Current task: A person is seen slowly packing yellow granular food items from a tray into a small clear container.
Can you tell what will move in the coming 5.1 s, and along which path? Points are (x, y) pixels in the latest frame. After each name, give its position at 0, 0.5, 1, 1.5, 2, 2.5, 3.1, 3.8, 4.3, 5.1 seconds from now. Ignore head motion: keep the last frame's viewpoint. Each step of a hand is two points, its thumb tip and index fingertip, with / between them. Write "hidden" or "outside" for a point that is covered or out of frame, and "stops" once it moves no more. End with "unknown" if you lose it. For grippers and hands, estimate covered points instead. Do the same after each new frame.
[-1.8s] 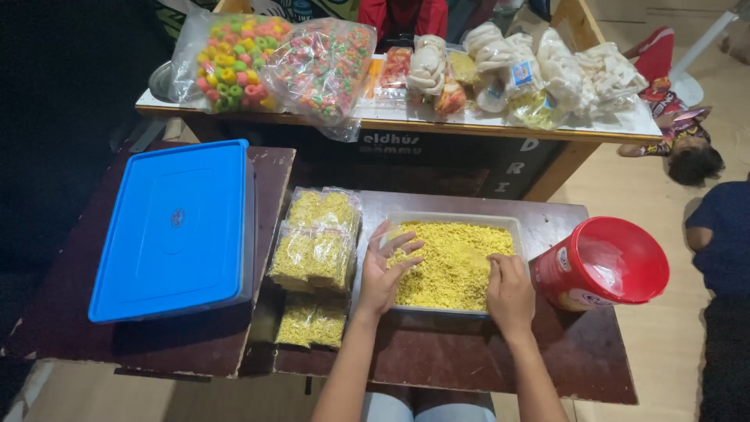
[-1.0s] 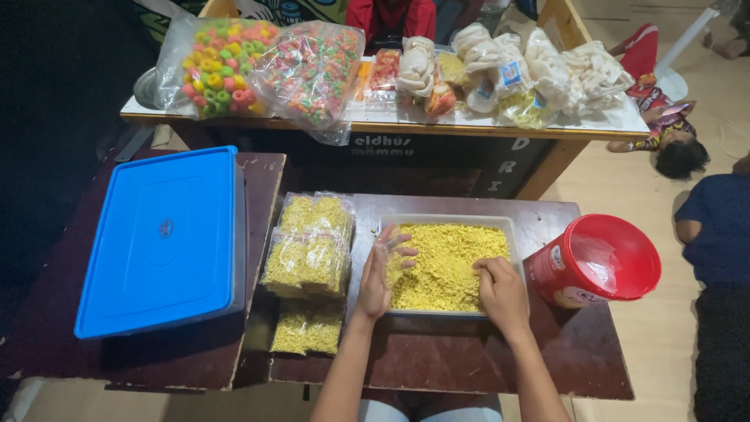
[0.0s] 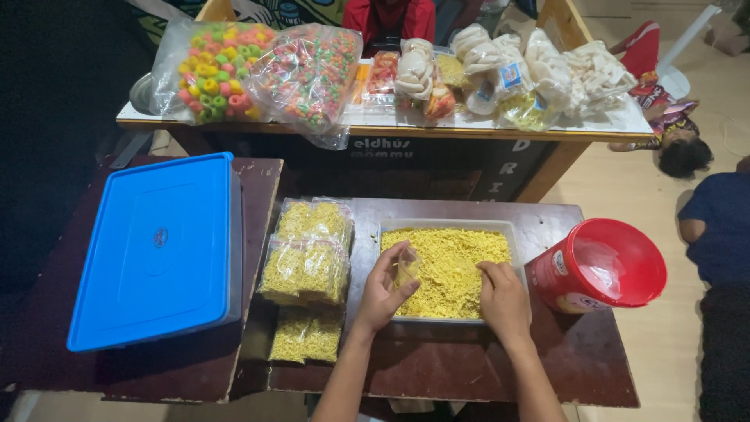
small clear plastic bag of yellow granules: (405, 272) (415, 277) (418, 275) stops
clear plastic spoon: (465, 268) (460, 279) (484, 255) (463, 267) (451, 267) (469, 286) (447, 288) (460, 255) (476, 242) (487, 259)
left hand: (424, 287)/(407, 243) (437, 293)/(417, 252) (437, 287)/(417, 250) (439, 291)/(421, 253) stops
right hand: (485, 276)/(477, 268) (482, 280)/(472, 279) (510, 258)/(501, 252) (486, 259)/(474, 257) (481, 261)/(469, 259) (490, 284)/(481, 279) (458, 293)/(461, 295) (467, 270)/(467, 256) (486, 256)/(489, 247) (502, 272)/(497, 258)

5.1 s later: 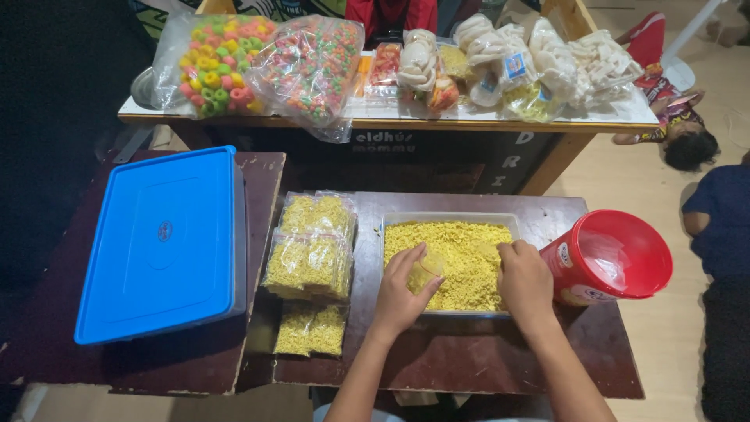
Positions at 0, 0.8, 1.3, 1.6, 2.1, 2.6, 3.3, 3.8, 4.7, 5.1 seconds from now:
small clear plastic bag of yellow granules: (425, 268) (426, 269) (430, 273) (431, 275) (430, 274) (416, 269) (408, 242) (404, 239) (403, 242) (424, 251)
clear plastic spoon: (490, 252) (469, 265) (467, 263) (454, 261) (457, 261) (467, 294) (499, 247) (490, 236) (464, 244) (492, 241)
left hand: (442, 283)/(425, 246) (441, 280)/(425, 248) (446, 288)/(433, 251) (448, 288)/(433, 251) (447, 289)/(432, 250) (408, 242)/(417, 227) (424, 257)/(418, 222) (414, 242)/(406, 217) (372, 218)/(406, 208) (441, 247)/(440, 227)
right hand: (505, 265)/(499, 251) (489, 260)/(480, 259) (489, 252)/(482, 252) (477, 257)/(470, 253) (483, 257)/(475, 257) (480, 291)/(475, 286) (505, 242)/(506, 240) (499, 235)/(497, 230) (478, 239)/(470, 237) (510, 235)/(500, 232)

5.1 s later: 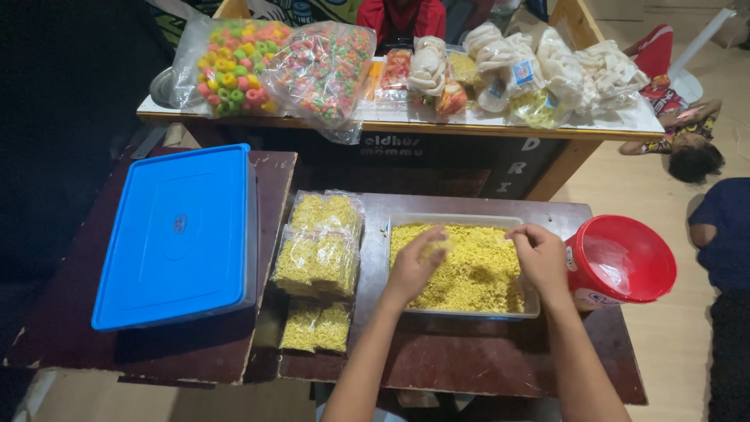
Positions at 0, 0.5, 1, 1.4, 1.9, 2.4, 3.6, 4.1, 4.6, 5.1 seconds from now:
small clear plastic bag of yellow granules: (430, 250) (455, 262) (427, 251) (455, 251) (439, 258) (439, 256) (411, 252) stops
clear plastic spoon: (497, 243) (480, 254) (472, 271) hidden hidden hidden (479, 263) (497, 257) (471, 261) (478, 283)
left hand: (447, 247)/(446, 227) (468, 272)/(464, 238) (416, 220)/(440, 212) (463, 255)/(448, 220) (441, 269)/(430, 229) (440, 272)/(429, 234) (415, 252)/(412, 237) (400, 243)/(412, 233) (404, 247)/(415, 235) (425, 258)/(421, 237)
right hand: (514, 237)/(505, 234) (505, 247)/(500, 248) (472, 266)/(466, 263) (451, 270)/(459, 254) (442, 274)/(448, 274) (446, 274)/(453, 258) (490, 271)/(492, 264) (513, 261)/(508, 248) (480, 262)/(473, 253) (487, 282)/(484, 279)

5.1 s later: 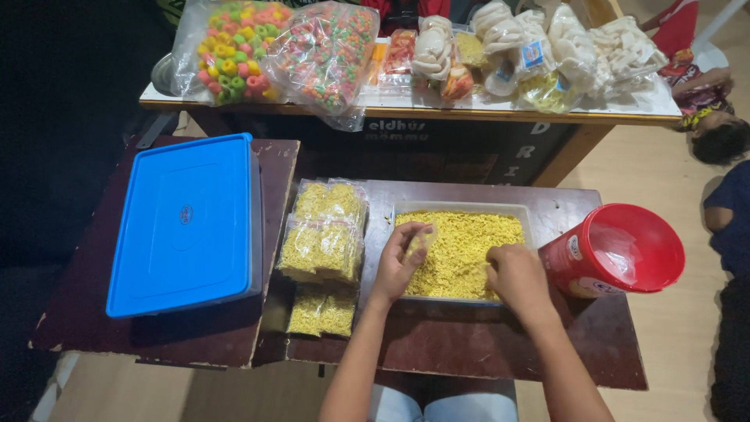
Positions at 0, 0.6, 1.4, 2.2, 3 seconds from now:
small clear plastic bag of yellow granules: (420, 244) (429, 253) (435, 253) (444, 249) (452, 248)
clear plastic spoon: (482, 271) (474, 253) (474, 248) hidden hidden
left hand: (428, 248)/(424, 227) (447, 268)/(435, 230) (441, 253)/(443, 230) (443, 263)/(426, 220) (445, 264)/(433, 223)
right hand: (491, 270)/(488, 266) (494, 255)/(487, 248) (492, 255)/(491, 243) (445, 274)/(460, 246) (452, 271)/(462, 259)

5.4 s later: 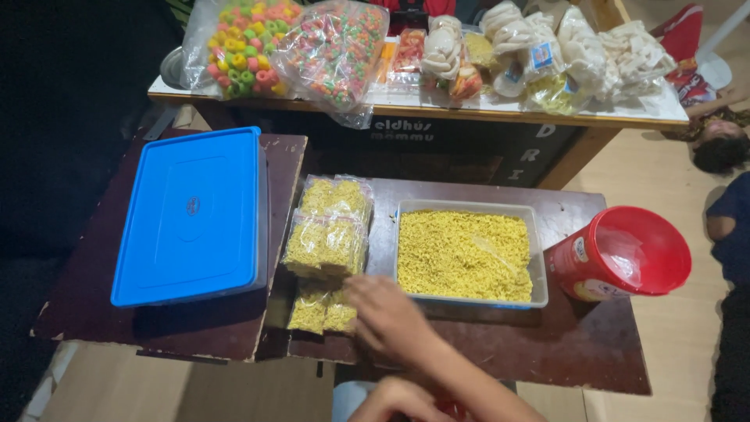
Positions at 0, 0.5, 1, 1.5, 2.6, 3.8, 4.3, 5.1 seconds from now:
small empty clear plastic bag: hidden hidden (618, 258) (631, 240) (472, 225) (480, 233) (477, 225) (475, 224)
left hand: outside (455, 237)/(451, 211) (456, 222)/(450, 209) (455, 191)/(446, 203) (467, 210)/(458, 213) (471, 216)/(466, 220) (465, 219)/(469, 202) (458, 201)/(461, 195)
right hand: (351, 318)/(340, 295) (620, 229)/(620, 221) (606, 255)/(601, 252) (647, 234)/(642, 236) (477, 210)/(476, 205) (475, 221)/(474, 218) (482, 213)/(480, 209) (473, 241)/(470, 211)

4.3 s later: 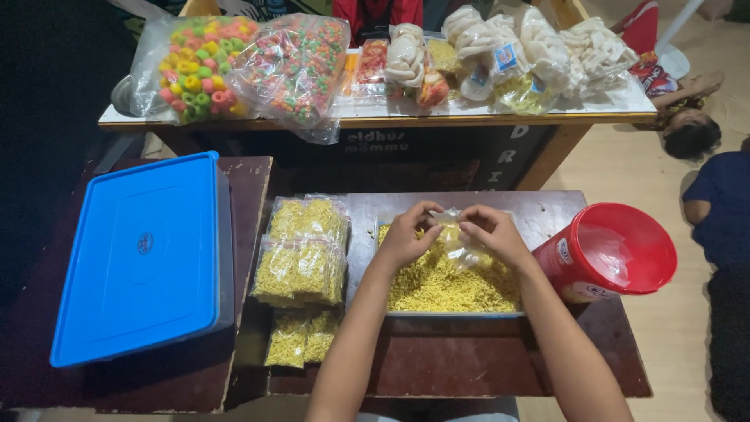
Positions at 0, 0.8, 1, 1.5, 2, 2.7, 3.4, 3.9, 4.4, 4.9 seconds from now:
clear plastic spoon: hidden hidden hidden hidden hidden hidden hidden (467, 256) (399, 285) (431, 253)
small empty clear plastic bag: (455, 237) (452, 236) (451, 237) (470, 230) (459, 233) (451, 230) (447, 227) (408, 205) stops
left hand: (441, 232)/(444, 213) (432, 213)/(435, 207) (429, 211)/(433, 206) (461, 257)/(461, 204) (465, 257)/(466, 212) (463, 248)/(456, 203) (459, 241)/(448, 204) (426, 206)/(412, 190) stops
right hand: (459, 223)/(456, 220) (452, 254)/(446, 222) (452, 252)/(445, 221) (466, 229)/(468, 197) (457, 234)/(458, 198) (470, 218)/(467, 210) (475, 211)/(459, 209) (481, 266)/(479, 260) (410, 296)/(410, 297) (449, 269)/(439, 262)

